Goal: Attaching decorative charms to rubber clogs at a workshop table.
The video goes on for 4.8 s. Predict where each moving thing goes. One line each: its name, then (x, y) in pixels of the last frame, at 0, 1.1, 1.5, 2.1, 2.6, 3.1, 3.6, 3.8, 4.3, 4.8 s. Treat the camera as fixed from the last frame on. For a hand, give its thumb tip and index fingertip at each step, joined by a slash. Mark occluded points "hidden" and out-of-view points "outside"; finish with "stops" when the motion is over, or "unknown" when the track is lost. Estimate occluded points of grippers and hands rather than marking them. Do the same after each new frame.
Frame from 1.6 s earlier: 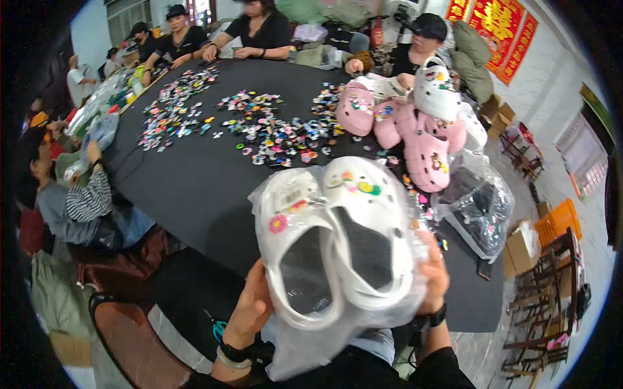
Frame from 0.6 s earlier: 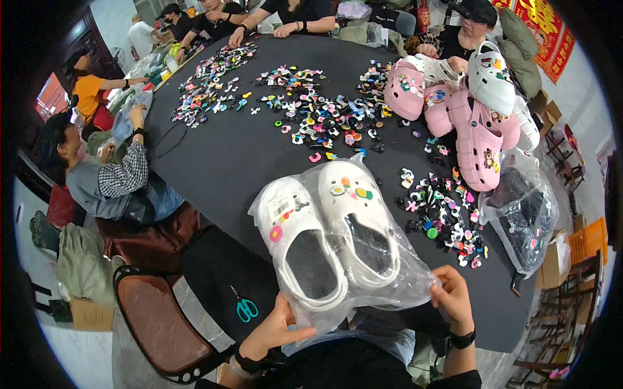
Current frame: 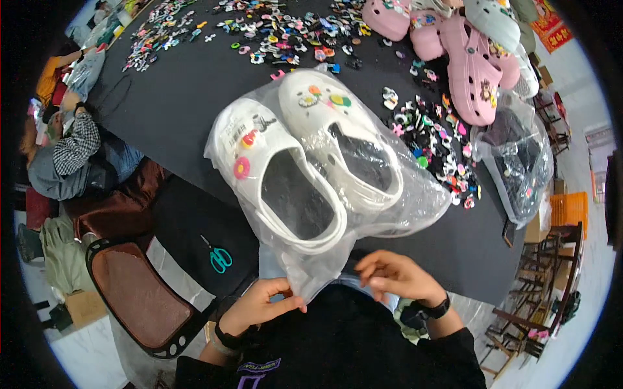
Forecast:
white clog with heart and pink flower charms: (277, 175) (277, 175) (277, 175) (277, 175) (258, 184) (299, 268) (307, 306) (314, 305) (328, 297) (335, 259)
white clog with pineapple and daisy charms: (341, 139) (341, 139) (341, 139) (341, 139) (321, 121) (330, 178) (317, 218) (330, 218) (342, 211) (343, 172)
clear plastic shoe bag: (316, 180) (321, 192) (323, 186) (314, 191) (318, 181) (330, 221) (333, 238) (295, 237) (236, 234) (239, 192)
left hand: (300, 300)/(303, 301) (231, 300)/(218, 298) (315, 278)/(323, 259) (268, 264)/(271, 255) (384, 307)/(408, 303) (148, 208)/(189, 179) (193, 196)/(230, 183) (166, 194)/(194, 176) (135, 221)/(151, 200) (173, 247)/(176, 224)
right hand: (373, 281)/(362, 269) (417, 263)/(406, 274) (383, 266)/(368, 240) (368, 275)/(371, 264) (294, 182)/(317, 132) (366, 267)/(358, 244) (371, 280)/(348, 266) (376, 276)/(356, 261) (396, 264)/(385, 246) (397, 248)/(390, 231)

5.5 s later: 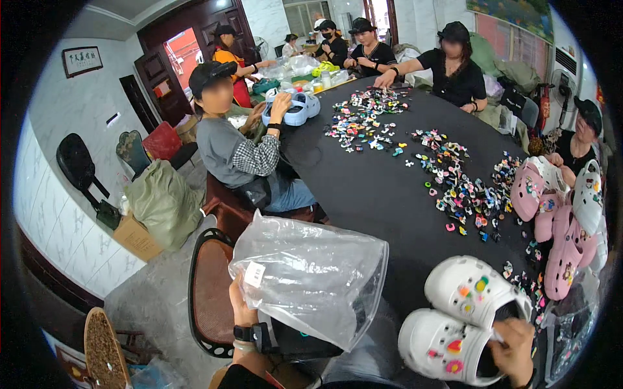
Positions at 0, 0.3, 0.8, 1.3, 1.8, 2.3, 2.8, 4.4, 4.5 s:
white clog with heart and pink flower charms: (453, 350) (447, 303) (464, 281) (466, 270) stops
white clog with pineapple and daisy charms: (475, 294) (455, 245) (432, 267) stops
clear plastic shoe bag: (311, 277) (303, 279) (280, 297) (354, 382) (394, 315) (432, 296) (434, 291) (463, 376) (465, 367)
left hand: (246, 277)/(251, 267) (231, 280)/(239, 274) (217, 297)/(225, 284) (305, 344)/(310, 322) (300, 281)/(321, 258) (351, 279)/(355, 273) (355, 287)/(355, 269) (408, 356)/(416, 346) (405, 344)/(411, 341)
right hand: (490, 344)/(495, 328) (482, 287)/(480, 272) (464, 245)/(454, 243) (401, 384)/(414, 326) (441, 353)/(430, 352) (481, 323)/(479, 308) (485, 333)/(486, 311) (530, 349)/(501, 327) (549, 330)/(508, 310)

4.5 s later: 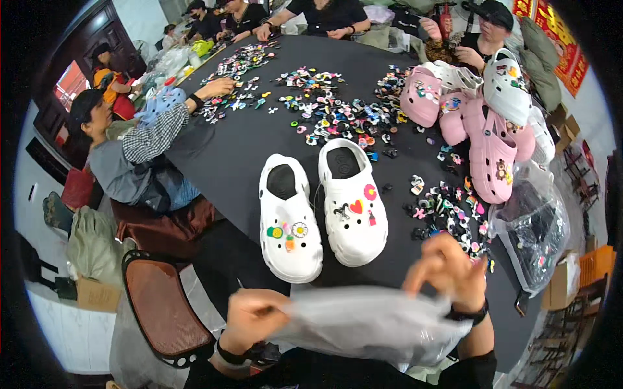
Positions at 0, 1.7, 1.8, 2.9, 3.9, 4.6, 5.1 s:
clear plastic shoe bag: (370, 326) (334, 312) (334, 315) (323, 282) (301, 260) (342, 285) (361, 317)
left hand: (291, 310)/(297, 304) (253, 339)/(207, 323) (252, 336)/(202, 316) (285, 294)/(274, 268) (302, 301)/(310, 258) (353, 340)/(307, 318) (350, 332)/(355, 306)
right hand: (486, 260)/(413, 241) (396, 318)/(396, 303) (395, 321)/(394, 305) (380, 285)/(390, 222) (361, 324)/(344, 313) (360, 324)/(356, 313) (377, 339)/(381, 315)

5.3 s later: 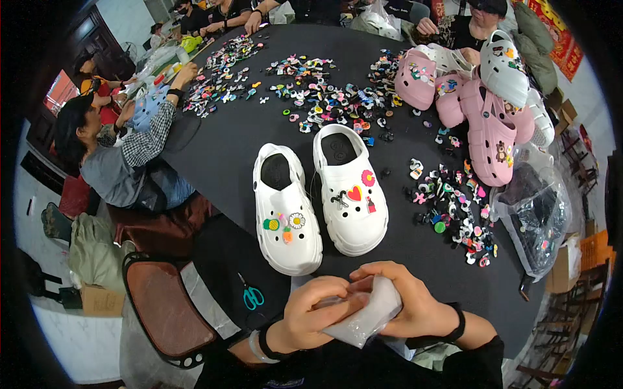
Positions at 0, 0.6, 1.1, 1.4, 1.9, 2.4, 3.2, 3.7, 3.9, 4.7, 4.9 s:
white clog with heart and pink flower charms: (350, 190) (350, 190) (355, 188) (355, 188) (351, 190) (343, 209) (336, 201) (341, 203) stops
clear plastic shoe bag: (368, 313) (362, 110) (362, 143) (365, 144) (363, 154) (329, 163) stops
teal-handled scissors: (250, 294) (250, 294) (250, 294) (250, 294) (250, 294) (250, 294) (253, 292) (235, 277) (214, 257) (268, 212) (275, 209)
left hand: (358, 316)/(362, 296) (359, 277)/(353, 239) (350, 270)/(359, 245) (349, 270)/(358, 245) (349, 271)/(358, 250) (309, 279)/(315, 269) (255, 293)/(248, 293) (238, 281)/(232, 273) (229, 271)/(211, 244) (262, 218)/(262, 185) (266, 217)/(267, 186)
right hand: (365, 329)/(362, 268) (387, 116)/(390, 100) (366, 125)/(361, 120) (364, 134)/(365, 133) (368, 159)/(352, 158) (343, 173)/(317, 154) (321, 211)/(320, 204) (326, 193)/(325, 183) (324, 182)/(326, 178) stops

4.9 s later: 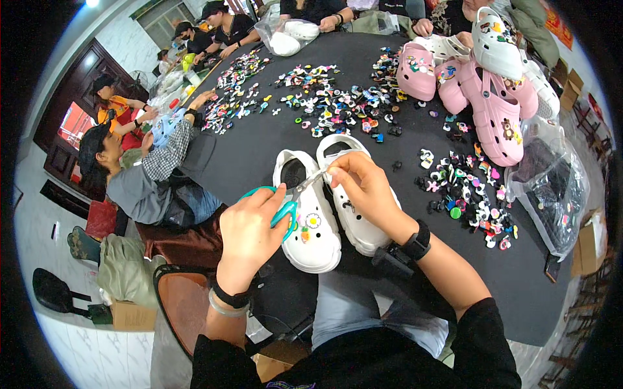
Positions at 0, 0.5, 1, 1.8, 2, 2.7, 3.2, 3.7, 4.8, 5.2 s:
white clog with pineapple and daisy charms: (308, 214) (308, 214) (308, 214) (308, 214) (308, 214) (308, 214) (308, 214) (308, 214) (297, 213) (281, 216)
teal-handled scissors: (285, 202) (240, 224) (267, 289) (279, 302) stops
thin plastic tie string: (323, 173) (327, 177) (327, 175) (328, 172) (330, 173) (333, 160) (329, 163) (323, 167) (326, 156) (319, 170)
left hand: (284, 217)/(282, 188) (242, 237)/(233, 216) (274, 294)/(268, 290) (312, 183)/(310, 176) (322, 184)/(320, 180) (320, 164)/(320, 166) (322, 167)/(323, 168) (315, 163)/(315, 164) (285, 189)/(281, 172) (258, 197)/(252, 176)
right hand: (333, 175)/(333, 173) (338, 166)/(337, 169) (355, 169)/(346, 166) (351, 155)/(345, 159) (346, 159)/(338, 164) (350, 155)/(343, 159) (346, 157)/(339, 161) (344, 158)/(337, 160) (354, 156)/(347, 157) (344, 166)/(340, 167)

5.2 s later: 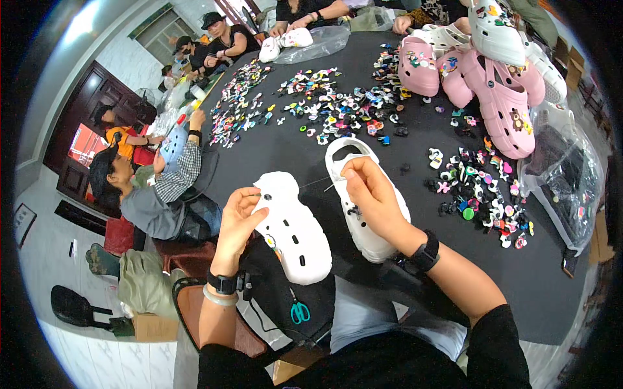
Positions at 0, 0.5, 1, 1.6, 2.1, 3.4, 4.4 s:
white clog with heart and pink flower charms: (365, 204) (365, 204) (365, 204) (365, 204) (366, 198) (380, 194) (356, 196)
white clog with pineapple and daisy charms: (291, 229) (276, 232) (246, 249) (297, 213) stops
thin plastic tie string: (323, 182) (321, 184) (331, 184) (366, 170) (340, 124) outside (313, 270)
left hand: (266, 211)/(259, 191) (251, 217)/(253, 201) (229, 236)/(231, 219) (318, 183)/(314, 147) (333, 170)/(335, 156) (348, 190)/(333, 169) (301, 254)/(327, 229)
right hand: (347, 176)/(344, 177) (349, 175)/(345, 177) (350, 174)/(345, 176) (379, 160)/(373, 159) (347, 98)/(345, 104) outside (326, 268)/(316, 263)

